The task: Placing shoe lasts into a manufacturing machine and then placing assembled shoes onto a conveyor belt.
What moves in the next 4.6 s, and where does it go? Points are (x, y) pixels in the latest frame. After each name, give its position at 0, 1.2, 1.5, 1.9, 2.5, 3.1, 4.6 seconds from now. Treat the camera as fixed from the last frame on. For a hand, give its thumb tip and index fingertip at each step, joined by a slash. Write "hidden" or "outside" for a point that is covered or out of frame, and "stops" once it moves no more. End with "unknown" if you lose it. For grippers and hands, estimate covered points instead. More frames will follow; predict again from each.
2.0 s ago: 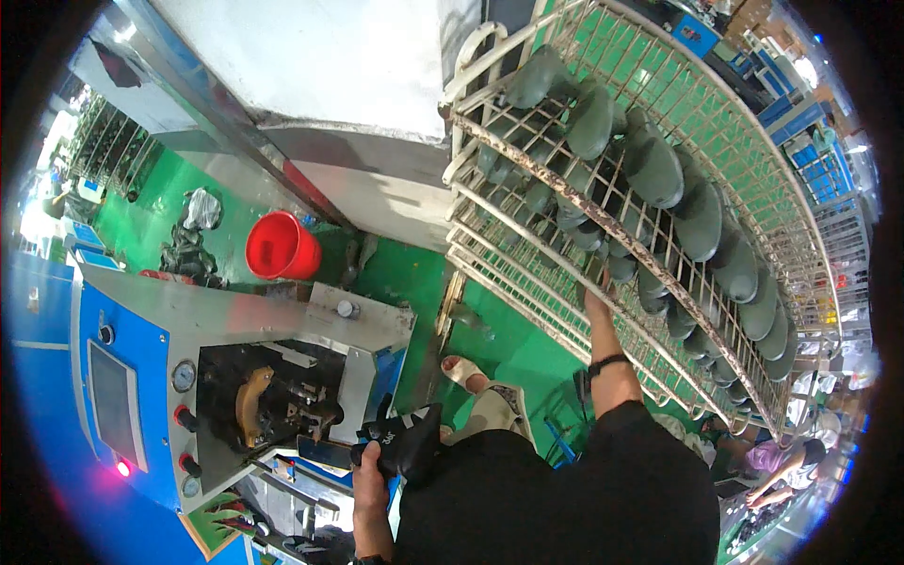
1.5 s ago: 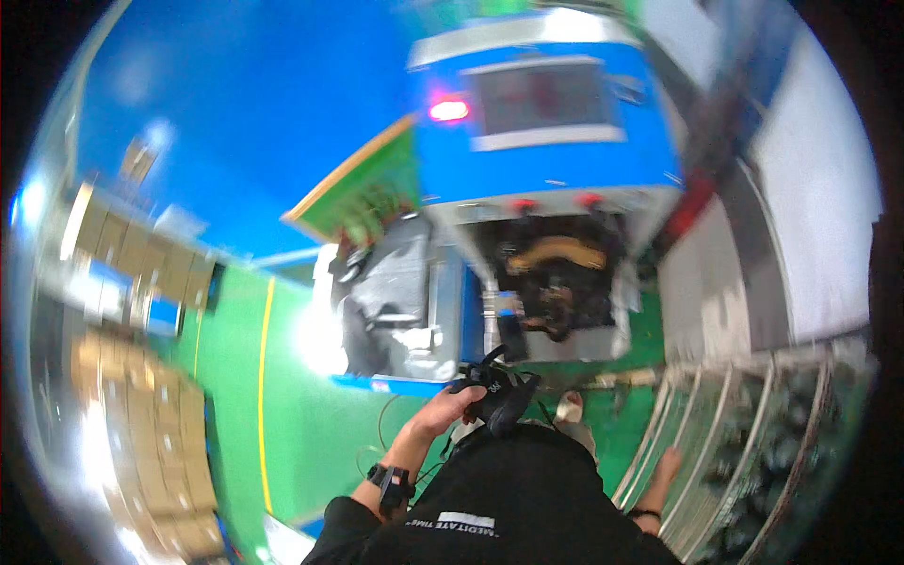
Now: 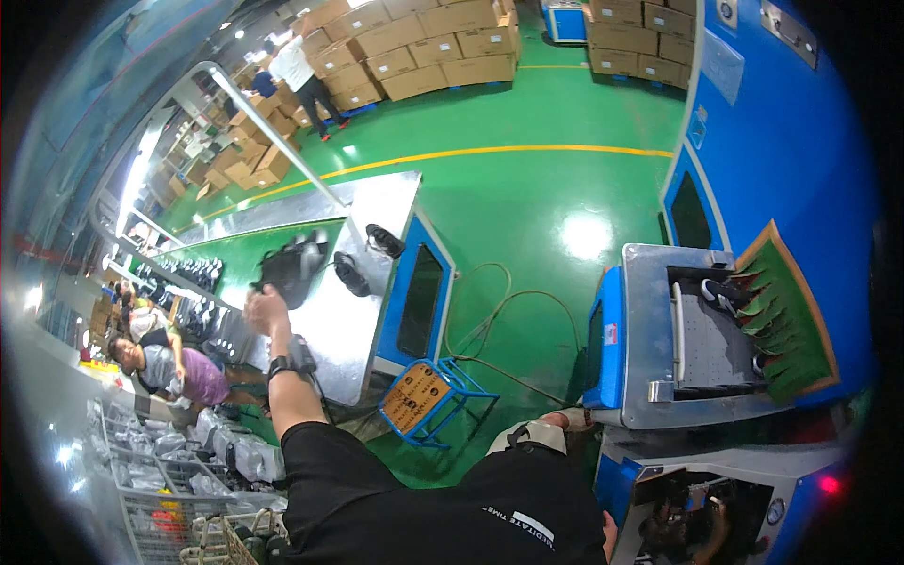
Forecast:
black sneaker with white trim: (725, 295) (724, 291) (723, 313) (765, 390) (691, 532) outside (587, 525)
green shoe last: hidden hidden hidden (746, 364) (708, 482) hidden (670, 540)
left hand: (275, 287)/(266, 291) (719, 304)/(726, 290) (718, 332)/(724, 313) (735, 395)/(755, 366) (667, 513)/(698, 494) (653, 516)/(645, 514) (631, 510)/(610, 517)
right hand: (598, 516)/(605, 512) (778, 492)/(795, 490) (779, 491)/(794, 490) (785, 472)/(803, 476) (680, 531)/(692, 511) outside (627, 540)/(633, 558)

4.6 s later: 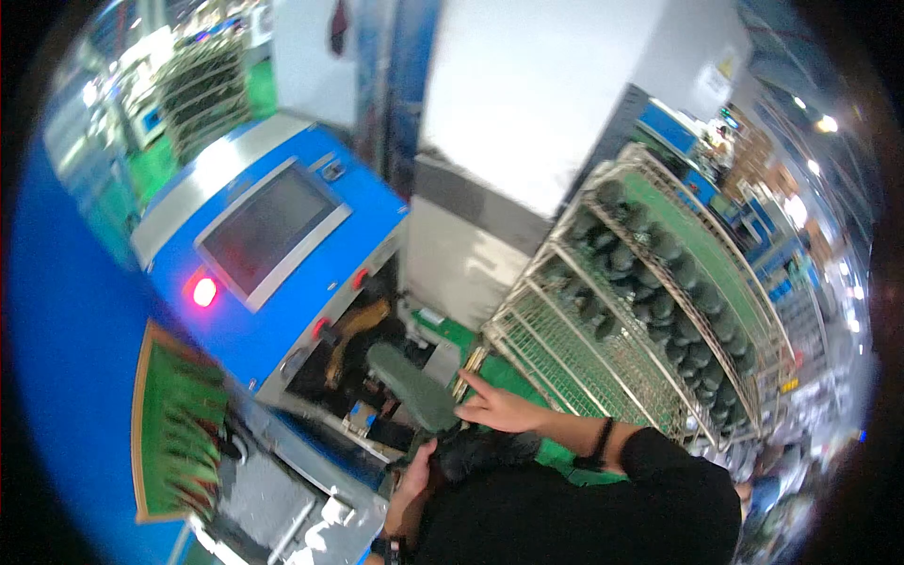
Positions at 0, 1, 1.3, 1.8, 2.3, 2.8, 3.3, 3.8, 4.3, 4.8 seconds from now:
black sneaker with white trim: (483, 452) (459, 447) (381, 518) (294, 561) outside stops
black sneaker with white trim: (233, 449) (233, 449) (233, 449) (233, 449) (239, 450) (264, 474) (395, 516) (397, 531) outside outside
green shoe last: (412, 384) (635, 215) hidden hidden hidden hidden hidden hidden hidden hidden
left hand: (433, 437)/(452, 435) (442, 448)/(445, 446) (360, 545)/(357, 532) (322, 562)/outside (261, 445)/(243, 454) (293, 485)/(279, 478) (407, 533)/(387, 494) (394, 512)/(374, 515) outside outside
right hand: (461, 429)/(454, 387) (649, 207)/(645, 205) (559, 223)/(552, 226) (269, 369)/(255, 335) (287, 373)/(273, 338) (275, 370)/(266, 336) (389, 472)/(338, 453) (437, 519)/(376, 501) (404, 447)/(386, 427) (455, 439)/(436, 416)

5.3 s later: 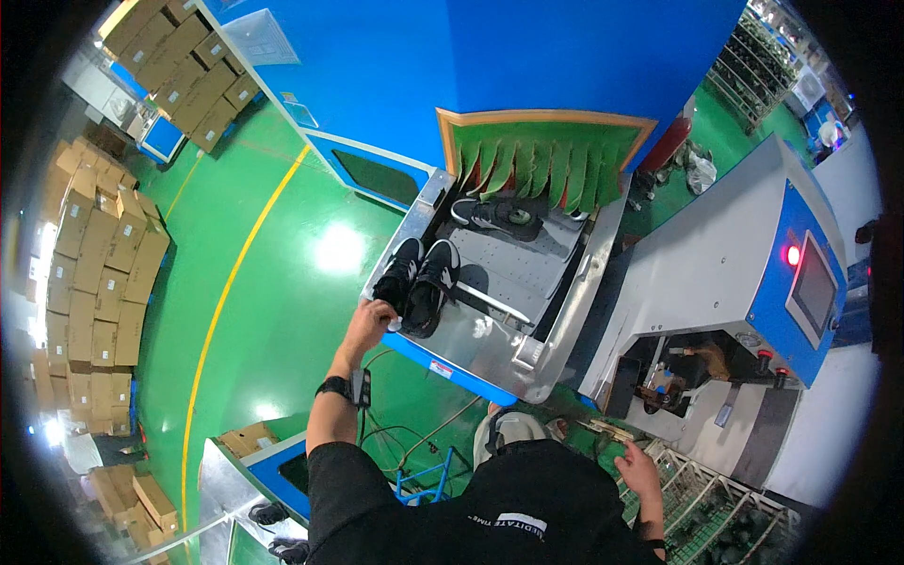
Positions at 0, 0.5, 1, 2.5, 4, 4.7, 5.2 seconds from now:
black sneaker with white trim: (431, 287) (437, 285) (394, 478) hidden hidden hidden hidden
black sneaker with white trim: (397, 277) (402, 279) (364, 498) hidden hidden hidden hidden
black sneaker with white trim: (497, 216) (497, 216) (497, 216) (504, 219) (702, 466) (697, 406) (704, 400)
left hand: (390, 320)/(393, 320) (431, 330)/(422, 319) (397, 497)/(381, 491) (493, 217)/(499, 202) (653, 471)/(635, 481) (637, 403)/(636, 412) (631, 409)/(624, 417)
right hand: (616, 459)/(628, 440) (608, 460)/(620, 439) (611, 427)/(610, 412) (734, 317)/(760, 297) (697, 461)/(715, 429) (690, 392)/(715, 364) (688, 395)/(723, 379)

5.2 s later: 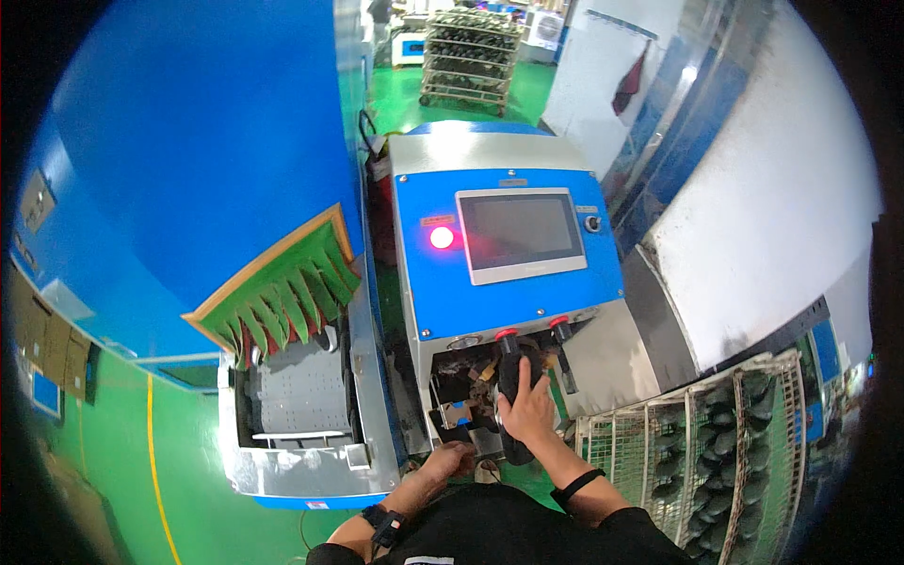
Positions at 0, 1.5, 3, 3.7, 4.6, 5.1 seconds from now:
black sneaker with white trim: (517, 395) (567, 499) (257, 438) (257, 438) (266, 474) (273, 467)
black sneaker with white trim: (328, 336) (328, 336) (328, 336) (321, 373) (286, 448) (289, 437)
left hand: (470, 443)/(472, 453) (576, 503)/(559, 491) (308, 425)/(297, 424) (330, 396)/(327, 383) (267, 487)/(252, 471) (308, 476)/(297, 452)
right hand: (506, 399)/(528, 361) (729, 489)/(720, 470) (431, 330)/(451, 303) (441, 331)/(455, 307) (434, 317)/(446, 295) (435, 318)/(447, 296)

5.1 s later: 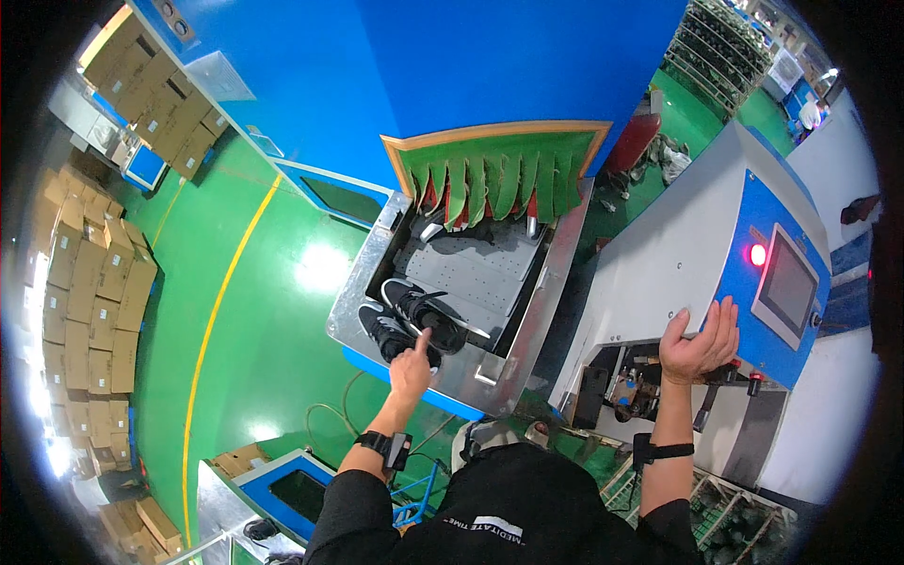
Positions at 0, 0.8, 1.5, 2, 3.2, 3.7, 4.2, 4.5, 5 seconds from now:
black sneaker with white trim: (391, 336) (373, 499) outside hidden hidden hidden hidden hidden hidden
black sneaker with white trim: (424, 314) (389, 476) outside hidden hidden hidden hidden hidden hidden
black sneaker with white trim: (533, 225) (533, 225) (533, 225) (533, 225) (519, 303) (585, 412) (634, 489) (658, 479) (658, 418)
left hand: (420, 360)/(424, 332) (413, 506)/(397, 499) outside (450, 372)/(448, 364) (498, 362)/(486, 337) (562, 432)/(543, 398) (600, 490)/(592, 483) (633, 482)/(617, 478) (570, 427)/(559, 437)
right hand: (690, 307)/(719, 299) (680, 299)/(716, 279) (671, 308)/(710, 286) (679, 312)/(707, 297) (657, 349)/(692, 331) (581, 437)/(625, 362) (627, 493)/(651, 443) (661, 475)/(668, 442) (646, 415)/(685, 373)

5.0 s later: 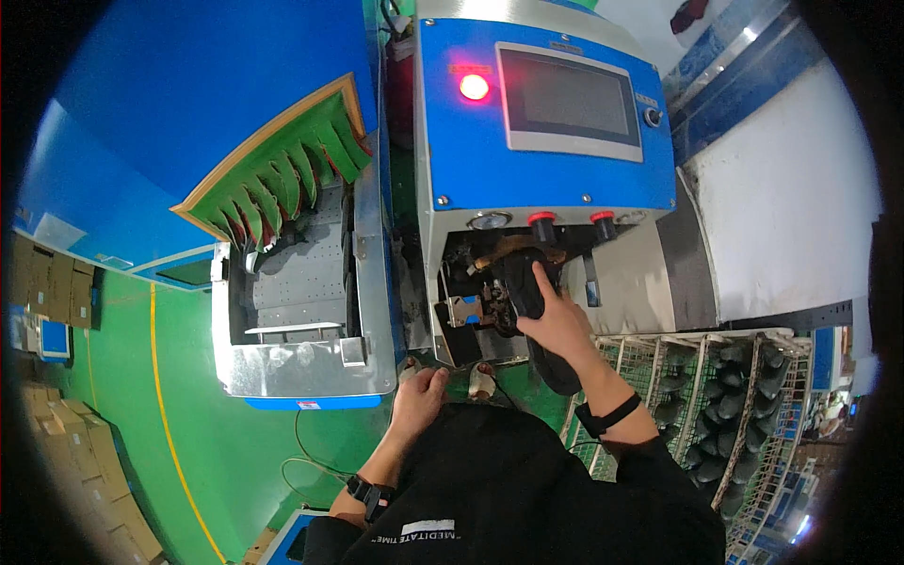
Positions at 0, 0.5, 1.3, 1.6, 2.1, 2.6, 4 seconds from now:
black sneaker with white trim: (537, 318) (537, 320) (494, 436) (448, 405) (560, 428) (558, 425) (285, 373)
black sneaker with white trim: (268, 247) (268, 247) (268, 247) (268, 247) (268, 247) (268, 247) (249, 261)
green shoe last: hidden hidden (514, 334) (532, 338) (622, 474) (617, 468) hidden
left hand: (443, 371)/(444, 385) (441, 353)/(436, 359) (480, 387)/(494, 401) (452, 397)/(438, 392) (560, 442)/(546, 416) (575, 428)/(552, 405) (248, 276)/(230, 266)
right hand: (523, 321)/(543, 259) (526, 312)/(564, 266) (525, 401)/(548, 381) (529, 375)/(532, 342) (611, 472)/(624, 480) (614, 468)/(619, 471) (446, 220)/(470, 185)

